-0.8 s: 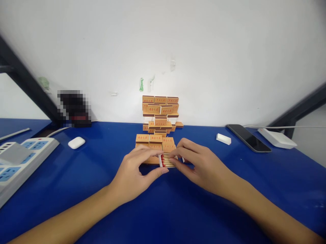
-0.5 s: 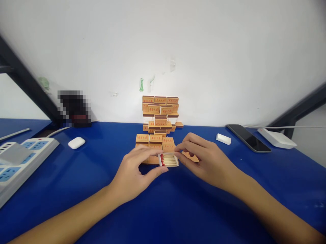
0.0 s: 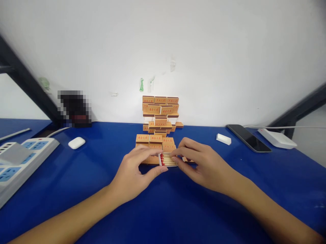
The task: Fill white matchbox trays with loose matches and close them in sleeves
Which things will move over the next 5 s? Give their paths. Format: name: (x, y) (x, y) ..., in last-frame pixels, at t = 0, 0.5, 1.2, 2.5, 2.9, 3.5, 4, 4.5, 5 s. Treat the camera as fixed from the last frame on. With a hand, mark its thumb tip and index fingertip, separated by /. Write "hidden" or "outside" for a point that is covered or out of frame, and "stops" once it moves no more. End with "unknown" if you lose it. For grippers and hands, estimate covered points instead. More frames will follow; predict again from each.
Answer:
white matchbox tray with matches: (168, 159) (169, 159) (168, 158) (165, 153) (161, 148) (158, 154) hidden hidden hidden
orange matchbox sleeve: (187, 159) (187, 159) (185, 154) (182, 150) (179, 147) (169, 153) (169, 148) (170, 148) (171, 139)
left hand: (165, 167)/(164, 152) (165, 166)/(163, 152) (164, 165)/(162, 151) (160, 158)/(159, 147) (157, 152)/(155, 143) (163, 161)/(160, 146) (157, 153)/(158, 148) (157, 154)/(159, 149) (147, 144)/(148, 141)
right hand: (177, 158)/(172, 160) (189, 142)/(189, 144) (187, 161)/(185, 154) (183, 158)/(179, 146) (182, 156)/(177, 143) (172, 166)/(171, 150) (172, 159)/(174, 145) (173, 160)/(173, 145) (174, 141)/(176, 136)

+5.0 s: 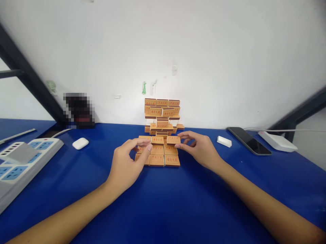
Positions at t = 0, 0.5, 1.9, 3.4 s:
left hand: (150, 145)/(151, 143) (155, 153)/(160, 151) (142, 136)/(140, 140) (143, 140)/(142, 133)

